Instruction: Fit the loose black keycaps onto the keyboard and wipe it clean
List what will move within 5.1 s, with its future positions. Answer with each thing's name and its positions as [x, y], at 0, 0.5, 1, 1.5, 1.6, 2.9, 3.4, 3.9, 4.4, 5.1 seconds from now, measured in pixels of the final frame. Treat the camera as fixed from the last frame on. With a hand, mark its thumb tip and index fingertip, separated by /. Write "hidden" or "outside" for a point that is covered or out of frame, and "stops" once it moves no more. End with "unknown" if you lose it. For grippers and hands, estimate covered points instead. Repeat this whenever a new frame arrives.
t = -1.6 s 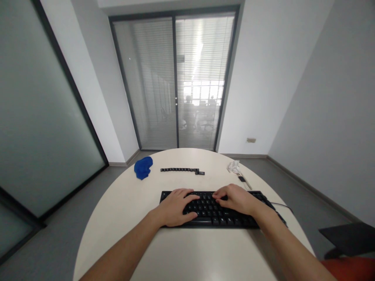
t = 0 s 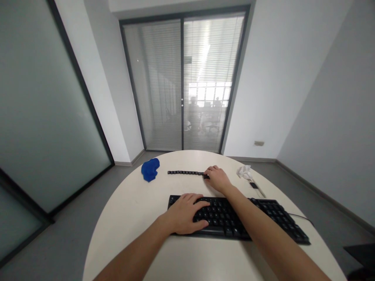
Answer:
small black keycap: [206, 176] [204, 192] [231, 200] hidden hidden hidden hidden hidden hidden hidden
wide black keycap: [211, 178] [211, 178] [211, 178] [211, 178] [211, 178] [211, 178] [211, 178] [211, 178] [211, 178] [221, 187]
right hand: [208, 178]/[205, 175] [204, 190]/[203, 190] [229, 198]/[229, 199] [229, 204]/[232, 205] [229, 204]/[232, 205] [232, 207]/[230, 206] [231, 207]/[228, 207] [229, 197]/[227, 200] [217, 182]/[212, 173] [225, 187]/[221, 186]

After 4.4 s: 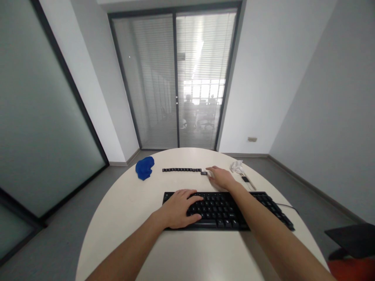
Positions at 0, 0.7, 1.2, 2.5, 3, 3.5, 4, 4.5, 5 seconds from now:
black keyboard: [224, 211] [224, 211] [224, 211] [224, 211] [224, 211] [224, 211] [224, 211] [223, 211] [211, 210]
wide black keycap: [204, 173] [214, 182] [223, 182] [232, 196] [233, 198] [232, 198] hidden hidden hidden
right hand: [210, 177]/[206, 169] [218, 182]/[214, 181] [225, 183]/[221, 180] [232, 197]/[227, 196] [231, 198]/[228, 198] [231, 199]/[229, 198] [229, 198]/[229, 199] [229, 199]/[229, 200] [215, 194]/[215, 195]

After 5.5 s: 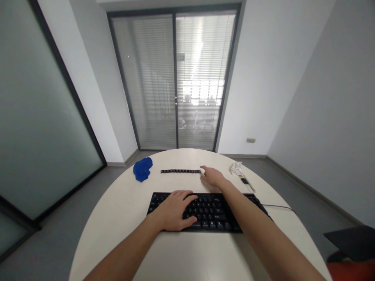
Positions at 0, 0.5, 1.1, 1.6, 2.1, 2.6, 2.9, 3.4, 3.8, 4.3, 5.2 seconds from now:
small black keycap: [199, 172] [202, 178] [220, 192] [219, 194] [218, 195] [219, 196] [218, 196] hidden hidden hidden hidden
small black keycap: [196, 172] [196, 172] [196, 172] [196, 172] [196, 172] [196, 172] [196, 172] [196, 172] [196, 172] [197, 171] [213, 191]
right hand: [202, 177]/[201, 168] [204, 178]/[203, 177] [220, 192]/[217, 190] [219, 194]/[215, 192] [219, 195]/[215, 193] [218, 194]/[216, 194] [218, 195]/[216, 194] [218, 195]/[216, 195] [206, 184]/[204, 178] [199, 175]/[196, 171] [213, 191]/[210, 189]

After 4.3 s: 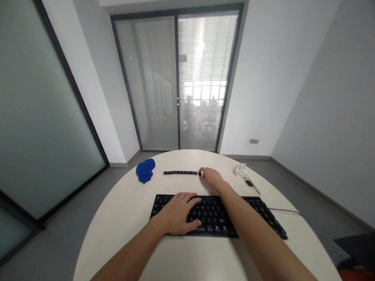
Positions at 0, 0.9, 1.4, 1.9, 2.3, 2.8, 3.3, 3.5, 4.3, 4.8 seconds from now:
small black keycap: [200, 173] [217, 194] [217, 196] [218, 197] [218, 198] hidden hidden hidden hidden hidden
small black keycap: [196, 173] [196, 173] [196, 173] [196, 173] [196, 173] [196, 173] [196, 173] [196, 173] [196, 173] [201, 184]
right hand: [202, 177]/[199, 173] [218, 194]/[214, 192] [218, 198]/[215, 196] [219, 199]/[216, 196] [219, 198]/[216, 197] [218, 198]/[216, 198] [218, 198]/[215, 198] [218, 197]/[216, 199] [197, 176]/[196, 169] [202, 183]/[202, 183]

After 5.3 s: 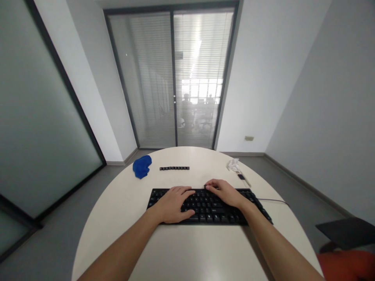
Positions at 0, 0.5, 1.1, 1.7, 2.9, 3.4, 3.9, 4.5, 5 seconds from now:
right hand: [206, 187]/[205, 188] [207, 189]/[205, 189] [206, 190]/[205, 189] [207, 189]/[205, 190] [207, 190]/[204, 190] [206, 190]/[204, 189] [209, 191]/[205, 192] [195, 177]/[193, 170] [190, 169]/[190, 170]

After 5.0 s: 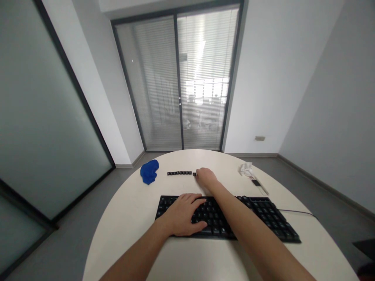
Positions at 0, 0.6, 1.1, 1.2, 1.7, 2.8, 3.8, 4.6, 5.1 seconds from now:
small black keycap: [197, 173] [211, 185] [219, 193] [218, 196] [214, 198] [214, 197] [213, 197] [212, 199] hidden
left hand: [205, 227]/[208, 202] [205, 226]/[207, 202] [205, 226]/[207, 202] [205, 226]/[207, 202] [205, 226]/[207, 202] [205, 226]/[208, 202] [205, 226]/[208, 202] [205, 226]/[207, 202] [196, 189]/[198, 182]
right hand: [199, 174]/[199, 175] [214, 190]/[210, 186] [220, 197]/[213, 190] [218, 198]/[212, 192] [213, 201]/[208, 196] [216, 198]/[210, 195] [214, 195]/[208, 194] [213, 198]/[209, 197] [213, 198]/[210, 197]

